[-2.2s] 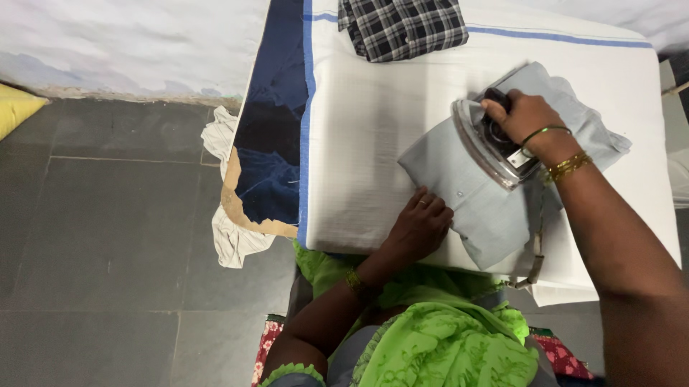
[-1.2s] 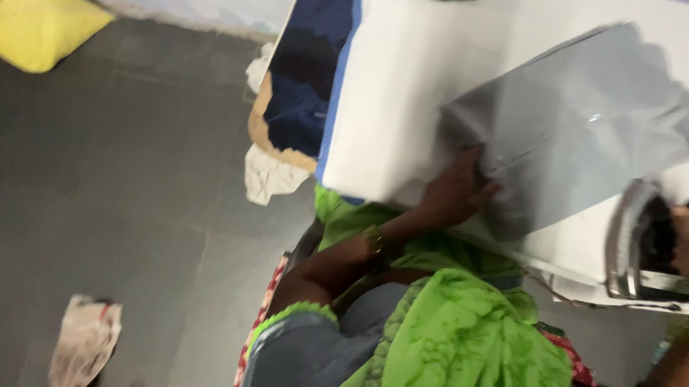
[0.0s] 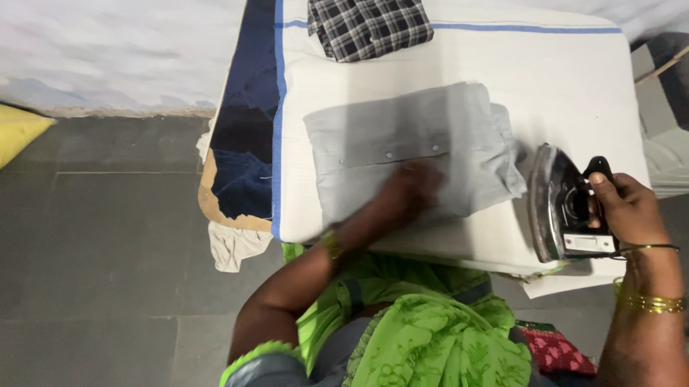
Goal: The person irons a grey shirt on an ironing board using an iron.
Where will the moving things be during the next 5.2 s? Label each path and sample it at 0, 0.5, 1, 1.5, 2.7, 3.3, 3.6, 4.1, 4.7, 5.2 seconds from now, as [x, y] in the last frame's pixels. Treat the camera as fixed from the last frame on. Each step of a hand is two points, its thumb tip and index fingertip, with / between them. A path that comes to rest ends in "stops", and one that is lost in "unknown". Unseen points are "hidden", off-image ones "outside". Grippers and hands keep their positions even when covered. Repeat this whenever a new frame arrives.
black and silver iron: [568, 206] [586, 253] [526, 214] [483, 132] [468, 126] [478, 129] [478, 136] [486, 156] [494, 183] [513, 180]
left hand: [431, 188]/[440, 175] [548, 187]/[531, 179] [399, 150]/[386, 118] [379, 153]/[363, 124] [374, 151]/[358, 123] [366, 152]/[350, 126] [364, 152]/[347, 126] [363, 152]/[348, 125] [361, 153]/[347, 126] [353, 164]/[333, 130]
right hand: [592, 176]/[589, 192] [608, 235]/[607, 250] [549, 199]/[548, 206] [489, 88]/[498, 110] [464, 95]/[478, 95] [479, 94]/[496, 100] [477, 108]/[486, 108] [494, 131]/[514, 134] [493, 178]/[518, 171] [513, 161]/[543, 166]

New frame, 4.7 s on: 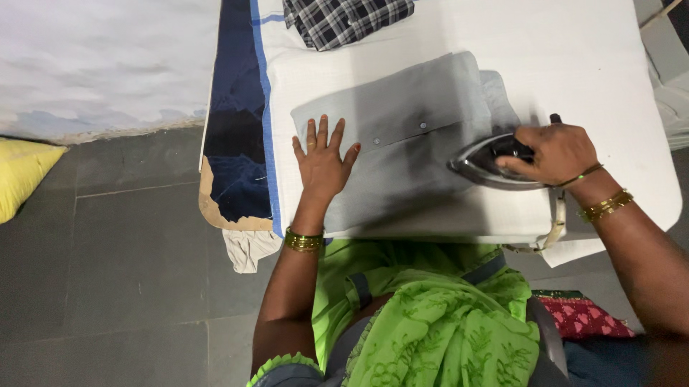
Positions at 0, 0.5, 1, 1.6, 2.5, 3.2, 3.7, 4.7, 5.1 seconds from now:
black and silver iron: [501, 163] [521, 158] [455, 161] [426, 167] [506, 163] [498, 166] [503, 165] [469, 96] [471, 99]
left hand: [358, 148]/[340, 121] [350, 160]/[326, 128] [340, 163]/[327, 137] [340, 165]/[330, 137] [339, 170]/[329, 141] stops
right hand: [499, 158]/[526, 147] [519, 138]/[553, 139] [456, 152]/[482, 137] [413, 162]/[440, 145] [499, 150]/[536, 148] [495, 162]/[526, 146] [510, 145]/[531, 141] [466, 62]/[486, 59] [466, 62]/[490, 62]

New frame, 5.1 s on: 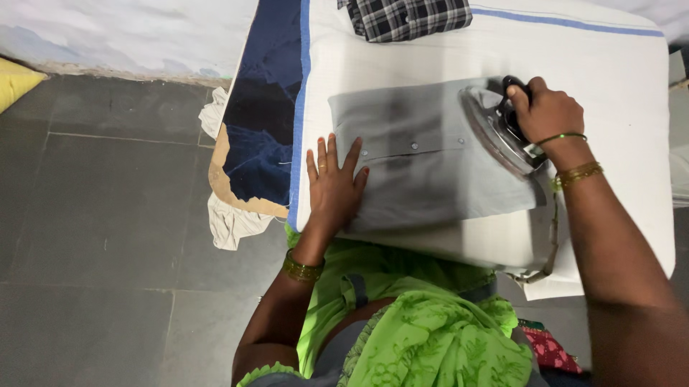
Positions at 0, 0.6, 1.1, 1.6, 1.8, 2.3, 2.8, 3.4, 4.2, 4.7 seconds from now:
black and silver iron: [503, 128] [509, 136] [515, 141] [393, 125] [381, 117] [394, 122] [396, 106] [413, 107] [385, 107] [469, 112]
left hand: [366, 168]/[357, 138] [366, 167]/[357, 136] [368, 166]/[357, 136] [370, 170]/[337, 128] [366, 170]/[341, 129] [363, 171]/[348, 160] [353, 127]/[332, 100] [352, 111]/[355, 90] [359, 158]/[338, 117] [354, 160]/[338, 122]
right hand: [509, 92]/[528, 97] [524, 97]/[541, 106] [514, 106]/[538, 112] [380, 103]/[402, 92] [367, 100]/[389, 89] [382, 112]/[406, 93] [385, 87]/[407, 73] [419, 89]/[433, 75] [365, 80]/[394, 73] [455, 89]/[482, 82]

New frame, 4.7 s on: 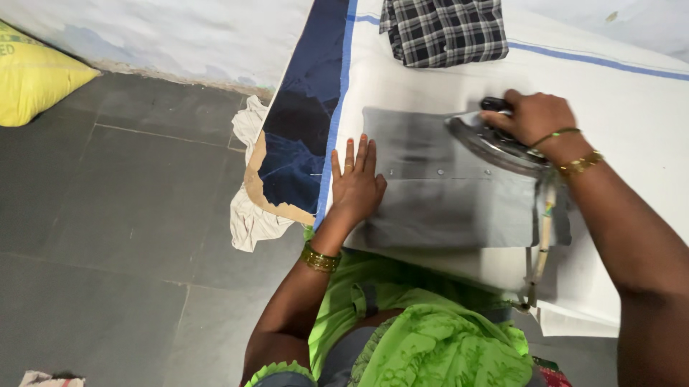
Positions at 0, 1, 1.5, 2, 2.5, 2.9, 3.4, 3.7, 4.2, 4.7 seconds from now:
black and silver iron: [495, 140] [547, 170] [552, 189] [500, 213] [479, 209] [486, 209] [558, 231] [563, 222] [602, 263] [606, 269]
folded grey shirt: [463, 180] [463, 180] [463, 180] [463, 180] [463, 180] [463, 180] [463, 180] [471, 177] [485, 167] [531, 28]
left hand: [381, 177]/[369, 140] [406, 167]/[386, 135] [404, 166]/[386, 133] [405, 166]/[387, 133] [406, 166]/[388, 134] [406, 166]/[388, 133] [402, 168]/[387, 136] [394, 184]/[373, 149] [420, 144]/[427, 115] [569, 28]/[614, 8]
right hand: [483, 117]/[510, 112] [544, 148]/[571, 149] [554, 175]/[579, 171] [493, 213]/[520, 201] [471, 205]/[498, 199] [471, 209]/[496, 201] [562, 209]/[595, 223] [566, 196]/[598, 208] [612, 231]/[640, 257] [613, 239]/[641, 266]

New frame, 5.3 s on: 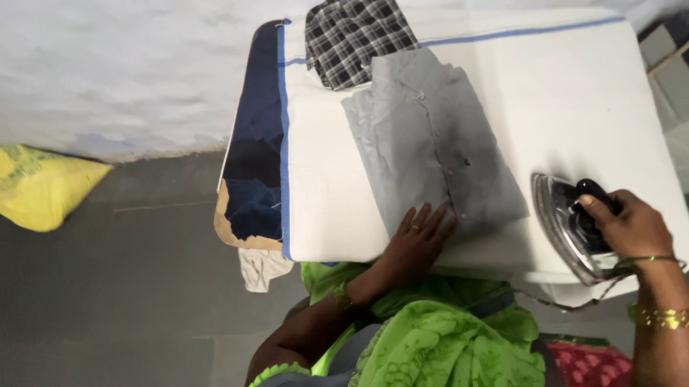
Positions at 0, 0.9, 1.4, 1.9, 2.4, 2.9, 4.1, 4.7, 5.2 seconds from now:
black and silver iron: [573, 226] [490, 152] [474, 150] [497, 177] [500, 173] [486, 169] [487, 179] [475, 160] [484, 182]
folded grey shirt: [436, 151] [416, 143] [411, 150] [410, 149] [420, 146] [391, 149] stops
left hand: [437, 247]/[455, 218] [403, 168]/[372, 139] [409, 215]/[379, 184] [434, 251]/[433, 242] [382, 112]/[362, 91] [438, 171]/[416, 125] [436, 225]/[420, 175] [429, 217]/[411, 172] [425, 212]/[408, 169]
right hand: [581, 198]/[603, 207] [490, 121]/[494, 129] [473, 114]/[477, 125] [498, 147]/[501, 156] [500, 142]/[513, 153] [488, 139]/[502, 152] [490, 149]/[506, 161] [467, 124]/[485, 135] [488, 153]/[500, 165]

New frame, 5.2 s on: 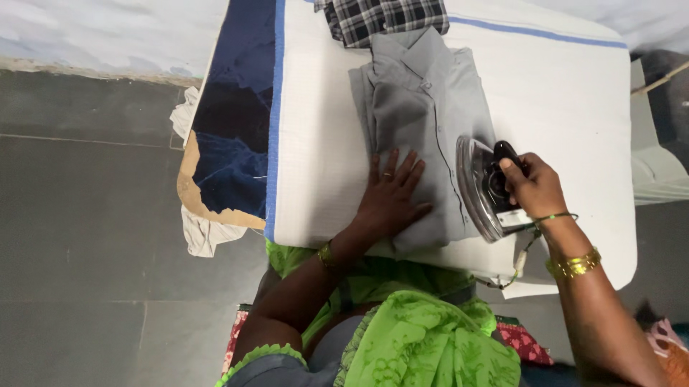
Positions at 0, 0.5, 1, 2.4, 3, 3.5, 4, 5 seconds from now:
black and silver iron: [490, 188] [476, 121] [492, 188] [492, 193] [481, 160] [500, 228] [429, 192] [407, 149]
left hand: [429, 208]/[420, 162] [429, 206]/[417, 161] [430, 209]/[432, 171] [425, 217]/[437, 196] [423, 209]/[435, 188] [419, 220]/[425, 193] [399, 245]/[395, 237] [398, 217]/[385, 211]
right hand: [502, 162]/[507, 175] [484, 84]/[488, 97] [502, 170]/[505, 163] [506, 173]/[506, 165] [492, 132]/[494, 132] [519, 216]/[512, 215] [443, 167]/[439, 170] [417, 119]/[415, 128]

